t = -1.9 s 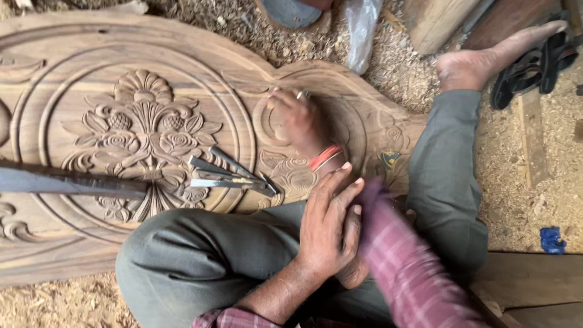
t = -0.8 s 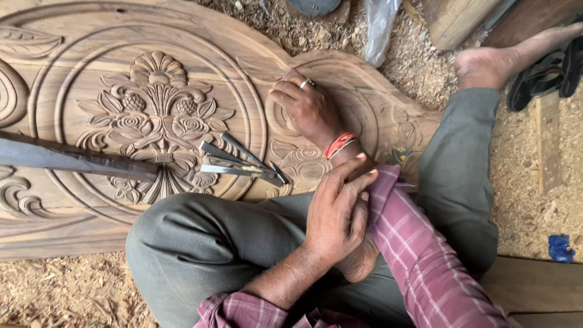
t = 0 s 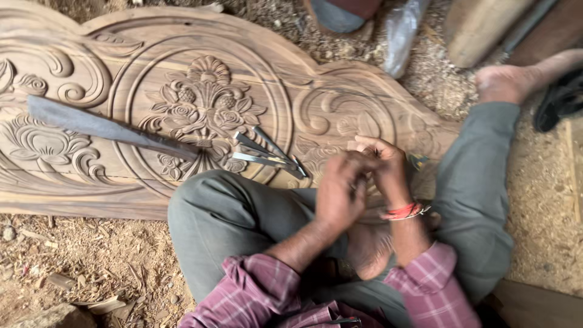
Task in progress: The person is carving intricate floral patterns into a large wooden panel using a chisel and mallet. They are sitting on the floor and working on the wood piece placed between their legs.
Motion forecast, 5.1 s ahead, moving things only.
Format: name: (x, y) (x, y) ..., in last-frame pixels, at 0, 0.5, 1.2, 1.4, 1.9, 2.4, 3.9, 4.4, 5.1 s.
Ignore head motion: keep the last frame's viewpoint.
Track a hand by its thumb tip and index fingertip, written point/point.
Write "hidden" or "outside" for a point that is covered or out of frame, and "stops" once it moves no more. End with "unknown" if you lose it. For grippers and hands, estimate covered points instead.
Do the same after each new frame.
short pencil: (300, 167) (300, 167) (303, 168) (310, 157) (341, 135) (335, 127) stops
left hand: (360, 183)/(369, 166) (274, 134)/(276, 135) (272, 133)/(275, 136) (277, 141)/(284, 141) (325, 209)/(325, 199) (331, 191)/(323, 165) (332, 196)/(327, 172) stops
right hand: (361, 152)/(357, 142) (325, 167)/(325, 157) (300, 170)/(307, 168) (311, 161)/(316, 161) (343, 136)/(341, 132) (332, 132)/(330, 124) stops

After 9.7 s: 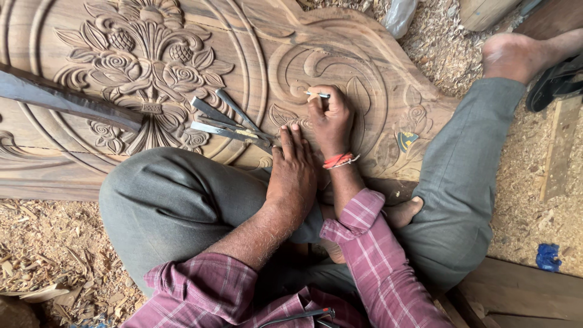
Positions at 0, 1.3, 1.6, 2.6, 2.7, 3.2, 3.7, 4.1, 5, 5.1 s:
short pencil: (319, 95) (301, 79) (303, 85) (321, 63) (318, 63) (313, 61) (307, 63) (312, 64) (300, 66) (298, 68)
left hand: (309, 172)/(303, 138) (311, 174)/(306, 142) (309, 173)/(306, 142) (316, 163)/(307, 133) (316, 161)/(307, 132) (314, 160)/(306, 134) (309, 166)/(303, 135) stops
right hand: (314, 96)/(314, 89) (301, 82)/(297, 74) (303, 84)/(300, 77) (318, 65)/(317, 54) (317, 65)/(315, 55) (310, 62)/(310, 51) (304, 64)/(304, 51) (307, 63)/(305, 54) (300, 70)/(297, 58) (298, 72)/(296, 60)

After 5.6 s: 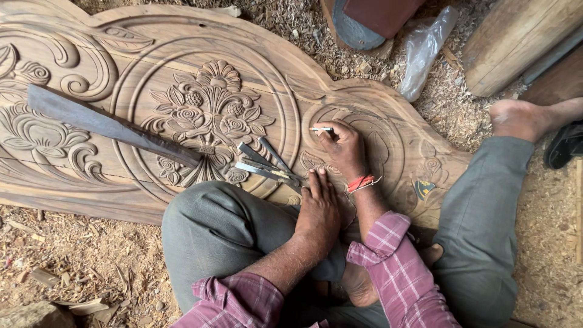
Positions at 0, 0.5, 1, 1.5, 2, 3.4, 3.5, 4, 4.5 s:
short pencil: (322, 129) (325, 136) (329, 138) (322, 126) (337, 113) (336, 114) (335, 114) (346, 113) (334, 115)
right hand: (319, 131)/(317, 126) (322, 138)/(320, 135) (326, 140)/(324, 138) (319, 131)/(316, 123) (335, 115)/(335, 103) (335, 117)/(335, 106) (334, 118)/(333, 107) (345, 115)/(345, 104) (335, 119)/(335, 104)

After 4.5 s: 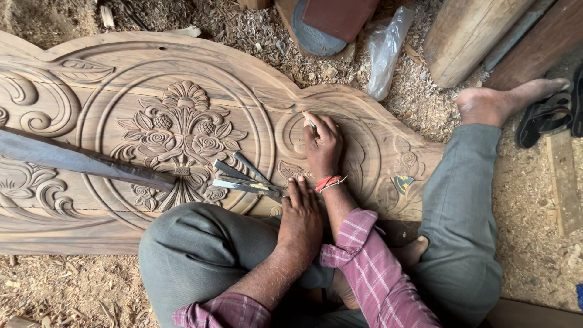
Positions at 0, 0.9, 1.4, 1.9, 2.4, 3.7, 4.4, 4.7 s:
short pencil: (310, 120) (317, 118) (310, 120) (316, 125) (317, 125) (319, 126) (296, 128) (297, 129)
left hand: (315, 216)/(309, 187) (320, 208)/(311, 182) (321, 211)/(312, 183) (324, 205)/(315, 181) (325, 207)/(315, 180) (315, 215)/(308, 188) stops
right hand: (311, 124)/(309, 110) (316, 120)/(314, 109) (311, 124)/(307, 112) (316, 126)/(313, 118) (317, 126)/(313, 119) (317, 124)/(315, 116) (293, 129)/(292, 124) (294, 130)/(293, 125)

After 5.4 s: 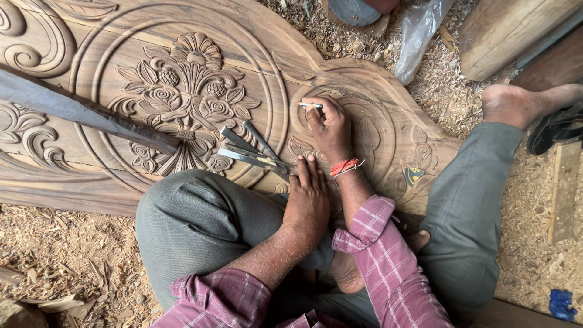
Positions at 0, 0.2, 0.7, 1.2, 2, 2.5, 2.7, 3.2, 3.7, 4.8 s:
short pencil: (311, 106) (310, 106) (309, 111) (311, 116) (316, 123) (330, 124) (319, 131) (321, 130) (323, 131) (311, 104)
right hand: (309, 107)/(307, 100) (308, 109)/(306, 104) (307, 112)/(305, 109) (310, 118)/(307, 114) (316, 123)/(316, 124) (329, 123)/(326, 124) (315, 128)/(316, 128) (319, 129)/(320, 127) (324, 130)/(321, 128) (312, 108)/(307, 99)

